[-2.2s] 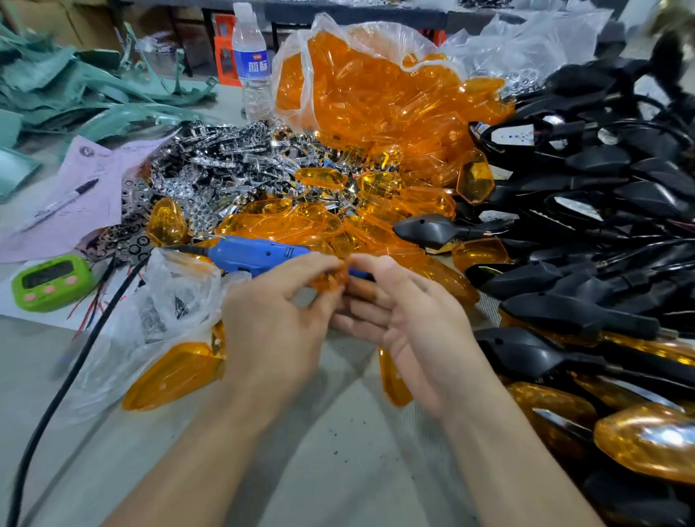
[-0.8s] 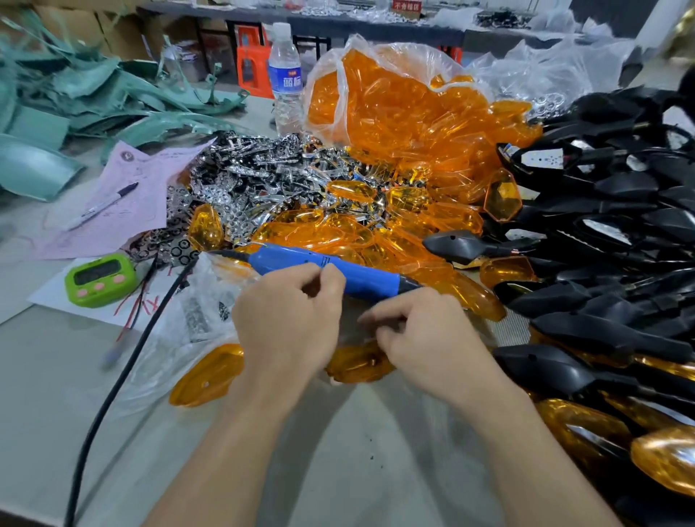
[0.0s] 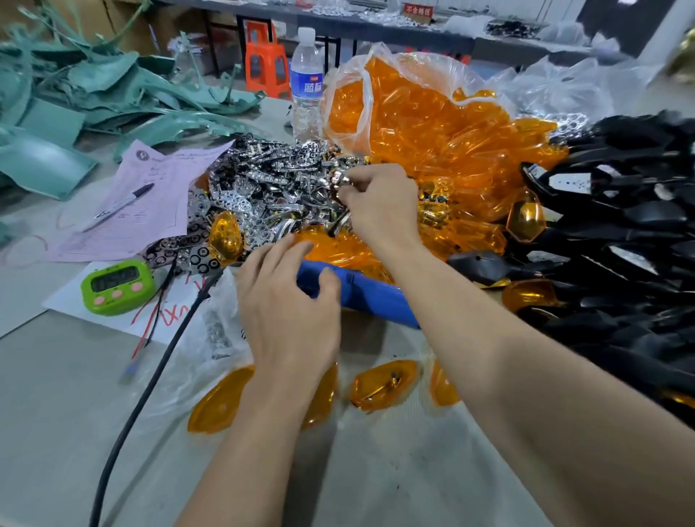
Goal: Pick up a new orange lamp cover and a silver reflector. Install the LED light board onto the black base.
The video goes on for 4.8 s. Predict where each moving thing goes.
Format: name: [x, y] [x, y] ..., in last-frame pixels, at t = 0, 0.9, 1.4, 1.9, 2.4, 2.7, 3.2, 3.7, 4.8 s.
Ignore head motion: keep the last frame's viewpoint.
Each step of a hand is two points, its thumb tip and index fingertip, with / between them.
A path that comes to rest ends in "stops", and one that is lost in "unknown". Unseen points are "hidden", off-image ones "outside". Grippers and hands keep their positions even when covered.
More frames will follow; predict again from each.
silver reflector: [340, 183] [374, 281] [351, 277] [355, 281] [384, 307] [413, 355] [416, 344] [412, 336] [405, 359]
black lamp base with LED board and cable: [480, 267] [493, 206] [442, 89] [451, 237] [439, 293] [456, 305] [455, 309] [459, 322] [435, 314]
left hand: [323, 268]/[310, 240] [393, 272]/[406, 256] [363, 266]/[359, 239] [351, 264]/[364, 255] [379, 283]/[397, 270] [431, 301]/[452, 278] [444, 308]/[458, 270] [449, 312]/[464, 282] [425, 299]/[434, 285]
right hand: [347, 189]/[346, 191] [502, 235]/[489, 160] [428, 113]/[416, 83] [465, 226]/[416, 241] [453, 288]/[427, 286] [451, 302]/[434, 308] [452, 300]/[437, 326] [459, 298]/[461, 350] [425, 312]/[409, 318]

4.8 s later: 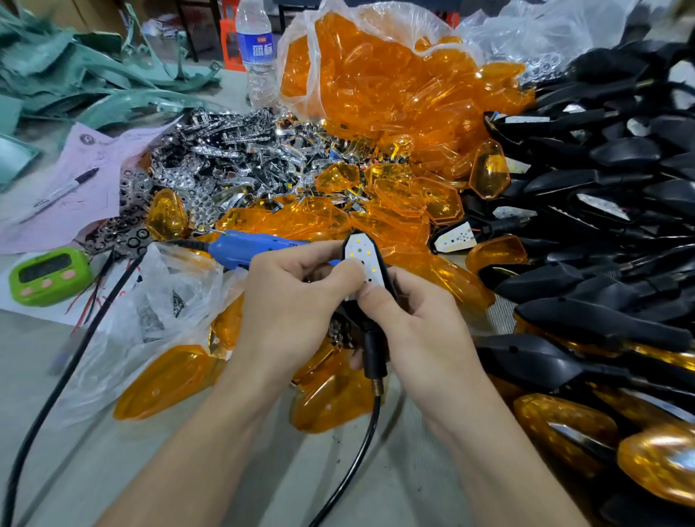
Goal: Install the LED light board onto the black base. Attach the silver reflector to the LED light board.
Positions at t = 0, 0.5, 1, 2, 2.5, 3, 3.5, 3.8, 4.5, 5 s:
silver reflector: [340, 329] [311, 285] [341, 279] [405, 268] [358, 306] [360, 307] [358, 292] [359, 275] [369, 274] [411, 257]
black lamp base with LED board and cable: [365, 277] [375, 280] [380, 271] [343, 295] [342, 325] [357, 327] [358, 311] [357, 293] [355, 274] [362, 277]
left hand: [358, 263]/[371, 246] [303, 245]/[320, 241] [366, 261]/[384, 240] [349, 269]/[368, 255] [352, 271]/[371, 275] [362, 280]/[378, 267] [358, 284]/[370, 252] [351, 276]/[359, 239] [355, 293]/[368, 239] [343, 277]/[358, 236]
right hand: [357, 276]/[345, 285] [364, 286]/[356, 283] [374, 276]/[362, 280] [414, 266]/[396, 247] [366, 300]/[369, 257] [364, 297]/[364, 244] [366, 283]/[365, 247] [328, 307]/[352, 244] [353, 304]/[368, 252] [408, 280]/[414, 236]

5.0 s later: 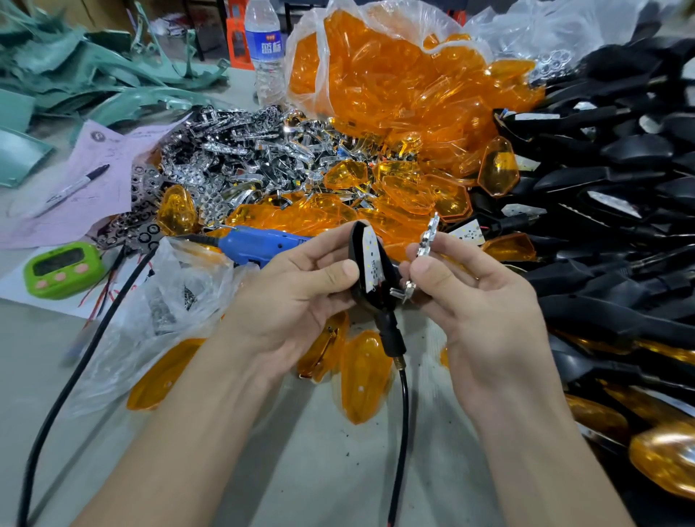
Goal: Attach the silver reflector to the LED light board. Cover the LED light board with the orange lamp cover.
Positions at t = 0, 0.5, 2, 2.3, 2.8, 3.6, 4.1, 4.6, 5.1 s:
orange lamp cover with chrome strip: [324, 348] [324, 348] [324, 348] [324, 348] [324, 348] [324, 348] [369, 289] [377, 306] [357, 278]
silver reflector: [421, 252] [392, 259] [334, 246] [347, 250] [385, 242] [255, 216] [322, 247] [342, 261] [340, 257]
black lamp base with LED board and cable: [371, 272] [369, 273] [340, 270] [350, 268] [380, 276] [255, 247] [312, 281] [329, 292] [335, 297]
left hand: [354, 272]/[368, 231] [362, 275]/[370, 231] [333, 240]/[350, 229] [349, 245]/[363, 220] [381, 263]/[396, 245] [250, 218]/[272, 235] [320, 250]/[332, 223] [344, 262]/[353, 228] [345, 266]/[346, 242]
right hand: [419, 274]/[424, 232] [372, 287]/[399, 242] [348, 322]/[351, 292] [350, 292]/[342, 299] [384, 263]/[366, 253] [353, 331]/[301, 315] [373, 286]/[380, 268] [366, 307]/[385, 278] [368, 262]/[369, 243]

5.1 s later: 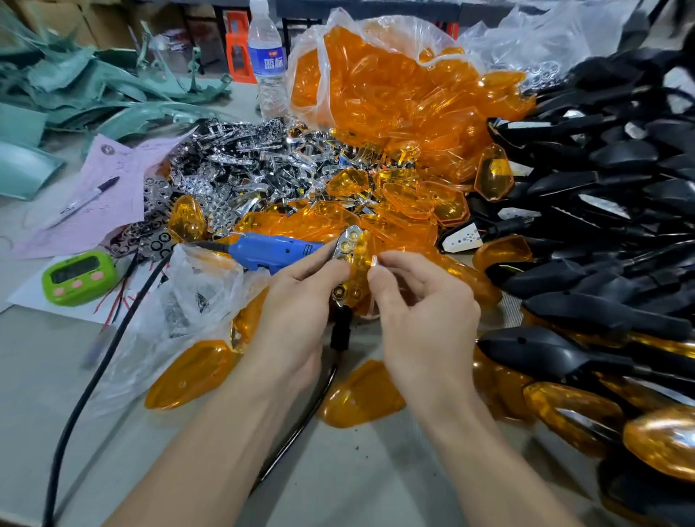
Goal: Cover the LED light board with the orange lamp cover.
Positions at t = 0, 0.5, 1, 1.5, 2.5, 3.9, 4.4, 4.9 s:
orange lamp cover with chrome strip: [365, 277] [367, 261] [368, 259] [375, 262] [369, 271] [365, 265] [377, 266] [376, 271]
black lamp base with LED board and cable: [341, 299] [331, 290] [353, 287] [359, 281] [347, 275] [392, 261] [398, 262] [402, 268]
left hand: [350, 269]/[351, 246] [342, 262]/[344, 232] [346, 259]/[352, 235] [365, 271]/[373, 236] [360, 282]/[370, 238] [372, 252]/[375, 229] [351, 242]/[373, 231] [344, 249]/[370, 241]
right hand: [373, 264]/[374, 246] [344, 292]/[363, 251] [344, 281]/[360, 255] [351, 281]/[362, 269] [352, 301]/[350, 266] [381, 290]/[387, 242] [365, 286]/[373, 240] [364, 289]/[369, 241]

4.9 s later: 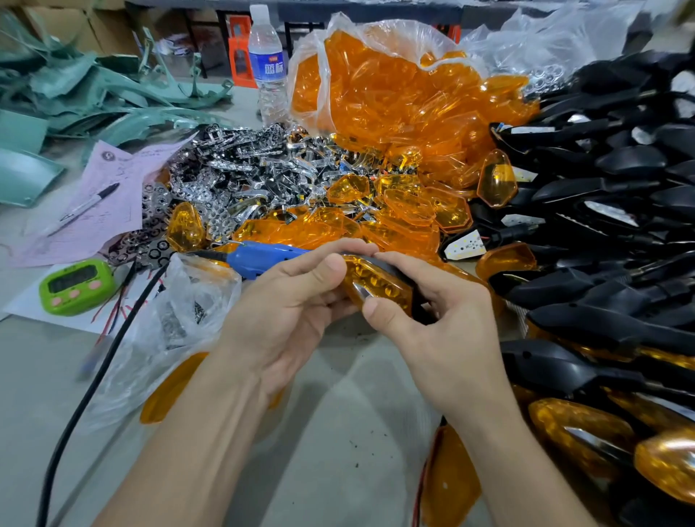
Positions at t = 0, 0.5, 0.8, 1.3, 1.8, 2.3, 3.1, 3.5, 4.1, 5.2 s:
orange lamp cover with chrome strip: [375, 285] [379, 263] [377, 275] [379, 277] [377, 279] [365, 279] [377, 302] [382, 307] [415, 276] [395, 282]
black lamp base with LED board and cable: [402, 280] [376, 293] [363, 291] [362, 289] [363, 293] [348, 290] hidden hidden [394, 279] [379, 276]
left hand: [342, 260]/[369, 252] [365, 274]/[375, 247] [357, 288]/[366, 250] [360, 288]/[366, 251] [363, 273]/[373, 247] [354, 267]/[365, 254] [366, 267]/[376, 240] [364, 274]/[379, 259] [419, 298]/[410, 277] [406, 287]/[395, 295]
right hand: [363, 301]/[368, 253] [378, 274]/[381, 261] [364, 291]/[364, 251] [360, 295]/[368, 267] [356, 298]/[363, 275] [355, 291]/[363, 270] [379, 277]/[372, 248] [381, 277]/[374, 257] [439, 249]/[406, 248] [399, 277]/[381, 257]

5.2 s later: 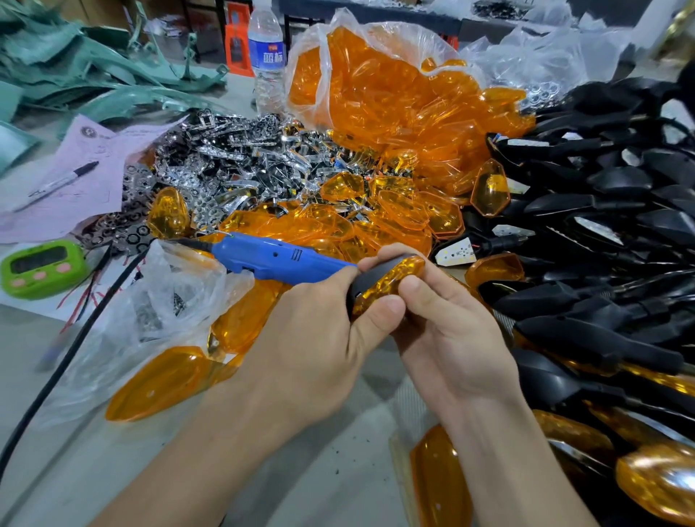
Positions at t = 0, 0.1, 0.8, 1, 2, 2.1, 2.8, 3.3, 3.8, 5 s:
orange lamp cover with chrome strip: [388, 285] [386, 286] [433, 251] [415, 255] [399, 274] [398, 273] [408, 276] [392, 281] [402, 292] [367, 280]
black lamp base with LED board and cable: [371, 277] [370, 278] [398, 239] [380, 239] [375, 243] [375, 239] [387, 251] [389, 260] [390, 267] [384, 267]
left hand: [400, 290]/[386, 298] [404, 293]/[383, 306] [259, 248]/[246, 237] [358, 263]/[353, 263] [376, 241]/[405, 242] [373, 242]/[407, 237] [396, 263]/[403, 249] [373, 274]/[393, 250] [377, 292]/[393, 247] [377, 295]/[401, 245]
right hand: [393, 279]/[375, 258] [393, 281]/[374, 261] [463, 253]/[430, 244] [438, 257]/[418, 258] [415, 265]/[410, 240] [415, 264]/[408, 239] [410, 283]/[409, 252] [403, 279]/[405, 250] [376, 305]/[399, 241] [389, 283]/[392, 242]

